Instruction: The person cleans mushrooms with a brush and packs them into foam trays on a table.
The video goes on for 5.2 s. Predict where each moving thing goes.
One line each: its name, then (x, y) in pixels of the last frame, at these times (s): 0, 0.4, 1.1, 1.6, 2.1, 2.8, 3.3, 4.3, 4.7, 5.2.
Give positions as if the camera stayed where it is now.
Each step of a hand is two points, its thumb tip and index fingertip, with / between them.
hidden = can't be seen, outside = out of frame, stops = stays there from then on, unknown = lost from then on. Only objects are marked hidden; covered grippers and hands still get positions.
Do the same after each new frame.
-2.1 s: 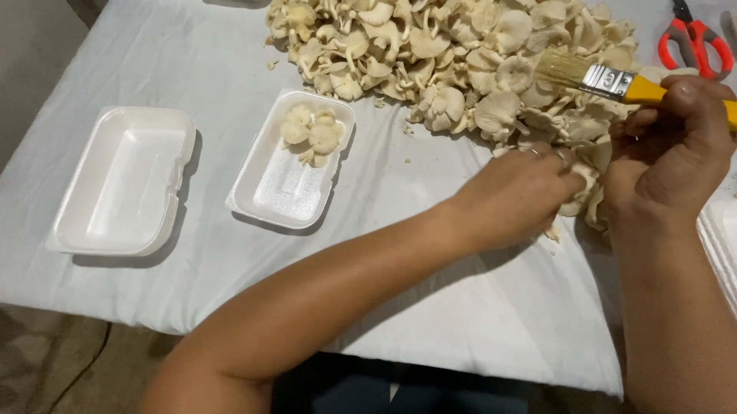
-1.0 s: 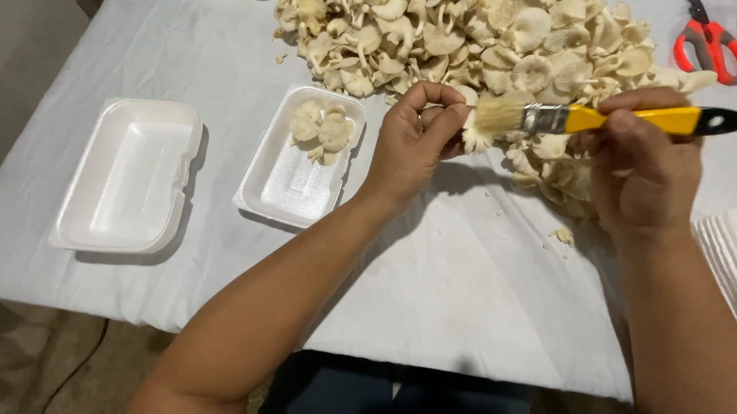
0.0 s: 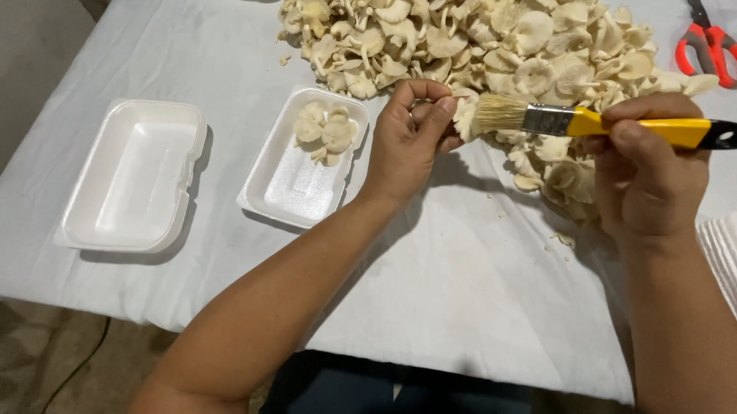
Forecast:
yellow-handled paintbrush: (585, 122) (578, 127) (590, 134) (586, 136) (601, 130) (637, 116) (668, 105) (592, 137) (610, 127) (627, 122)
frilly oyster mushroom: (466, 116) (468, 121) (477, 128) (472, 133) (359, 86) (338, 133) (324, 162) stops
tiny mushroom piece: (565, 239) (565, 239) (565, 239) (565, 239) (565, 239) (565, 239) (565, 239) (477, 136) (366, 103) hidden
left hand: (451, 102)/(447, 98) (457, 106)/(452, 105) (460, 121)/(459, 105) (464, 134)/(465, 105) (339, 104)/(361, 82) (426, 115)/(429, 109) (529, 228)/(548, 233) (468, 127)/(476, 122) (365, 93)/(368, 91) (334, 139)/(336, 127)
right hand: (618, 126)/(620, 116) (610, 127)/(609, 120) (626, 121)/(621, 120) (622, 125)/(621, 121) (639, 118)/(639, 117) (673, 113)/(681, 115) (703, 112)/(710, 114) (626, 119)/(626, 118) (651, 115)/(652, 116) (669, 112)/(668, 117)

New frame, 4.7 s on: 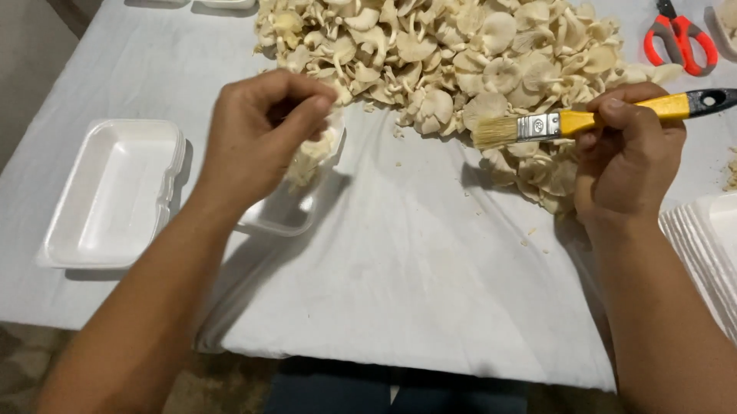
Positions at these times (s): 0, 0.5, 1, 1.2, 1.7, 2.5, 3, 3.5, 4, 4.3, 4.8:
yellow-handled paintbrush: (573, 122) (589, 117) (614, 106) (610, 108) (530, 134) (519, 140) (529, 136) (545, 126) (615, 92) (641, 89) (636, 93)
small thin-stemmed mushroom: hidden hidden hidden hidden (432, 149) (432, 150) (426, 142) (277, 131) (269, 131) (272, 143) (276, 163)
round-capped oyster mushroom: (485, 110) (485, 110) (485, 110) (485, 110) (485, 110) (485, 110) (485, 110) (485, 110) (485, 110) (485, 110) (501, 110)
left hand: (330, 103)/(333, 101) (308, 148)/(310, 136) (497, 186)/(515, 185) (474, 186)/(503, 177) (421, 143)/(432, 136) (427, 159)/(439, 134) (427, 149)/(433, 135) (255, 125)/(269, 125) (250, 140)/(264, 130) (322, 173)/(355, 183) (486, 135)/(511, 120)
right hand: (610, 108)/(611, 110) (627, 104)/(626, 109) (654, 97)/(657, 107) (650, 99)/(657, 106) (560, 120)/(555, 115) (549, 130)/(546, 125) (562, 124)/(562, 122) (581, 113)/(576, 111) (651, 91)/(645, 96) (681, 89)/(664, 92) (676, 90)/(665, 98)

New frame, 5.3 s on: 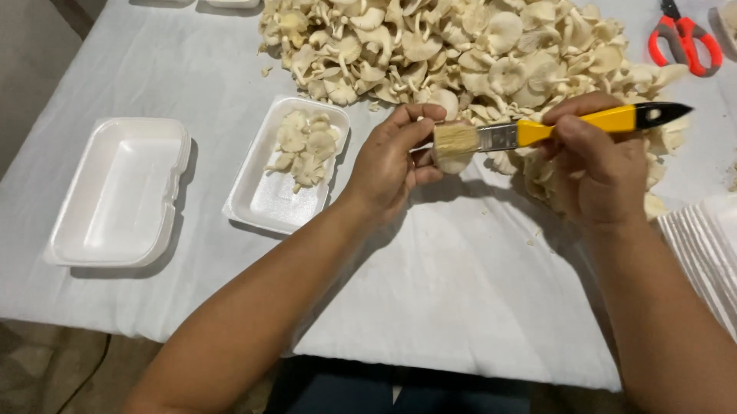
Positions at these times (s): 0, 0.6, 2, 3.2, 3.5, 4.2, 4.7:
yellow-handled paintbrush: (531, 132) (549, 119) (514, 144) (517, 142) (582, 105) (518, 134) (559, 110)
round-capped oyster mushroom: (453, 152) (439, 144) (441, 130) (442, 124) (430, 120) (443, 132) (438, 129)
left hand: (431, 123)/(444, 118) (421, 115)/(431, 113) (430, 123)/(424, 113) (435, 134)/(437, 115) (432, 134)/(438, 112) (404, 110)/(456, 114) (436, 139)/(445, 109)
right hand: (557, 119)/(556, 122) (575, 113)/(576, 110) (535, 132)/(536, 133) (545, 130)/(537, 128) (623, 95)/(619, 98) (544, 128)/(539, 124) (588, 99)/(593, 101)

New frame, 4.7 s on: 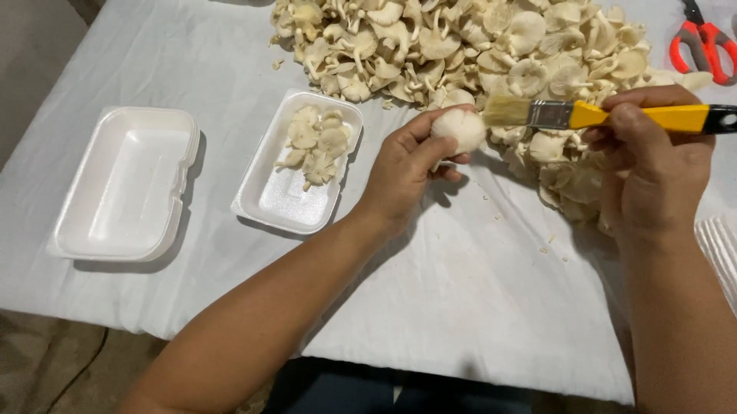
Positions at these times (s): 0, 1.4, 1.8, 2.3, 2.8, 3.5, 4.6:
yellow-handled paintbrush: (585, 115) (607, 112) (675, 92) outside outside (635, 95) (562, 137)
round-capped oyster mushroom: (458, 130) hidden (315, 178) stops
bunch of oyster mushrooms: (568, 177) (568, 177) (568, 177) (626, 168) (583, 157) (498, 173) (498, 173)
left hand: (457, 141)/(466, 110) (388, 124)/(368, 113) (483, 208)/(496, 160) (657, 249)/(701, 190) (582, 208)/(629, 185) (446, 125)/(462, 120) (460, 142)/(463, 126)
right hand: (617, 105)/(622, 107) (643, 103)/(642, 110) (712, 92)/(703, 93) outside outside (678, 92)/(678, 97) (591, 134)/(586, 131)

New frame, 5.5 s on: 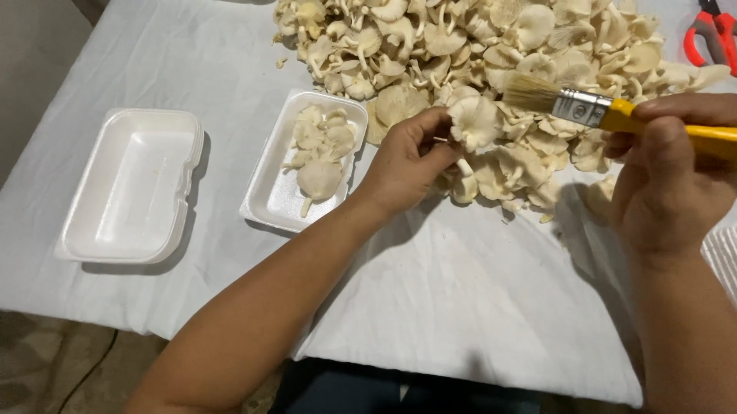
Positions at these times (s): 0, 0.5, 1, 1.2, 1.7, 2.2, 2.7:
yellow-handled paintbrush: (621, 117) (595, 131) (568, 140) (626, 112) (623, 104) (617, 107) (607, 111)
long-stemmed ruffled oyster mushroom: (474, 121) (456, 119) (470, 144) (475, 150) (450, 158) (406, 243) (410, 247)
left hand: (462, 150)/(471, 133) (459, 149)/(467, 106) (461, 169)/(496, 139) (457, 171)/(489, 129) (439, 98)/(470, 99) (428, 159)/(435, 157) (398, 238)/(423, 254)
right hand: (663, 123)/(657, 115) (635, 135)/(632, 129) (606, 133)/(593, 129) (678, 98)/(654, 101) (664, 90)/(659, 104) (655, 90)/(646, 103) (644, 93)/(639, 108)

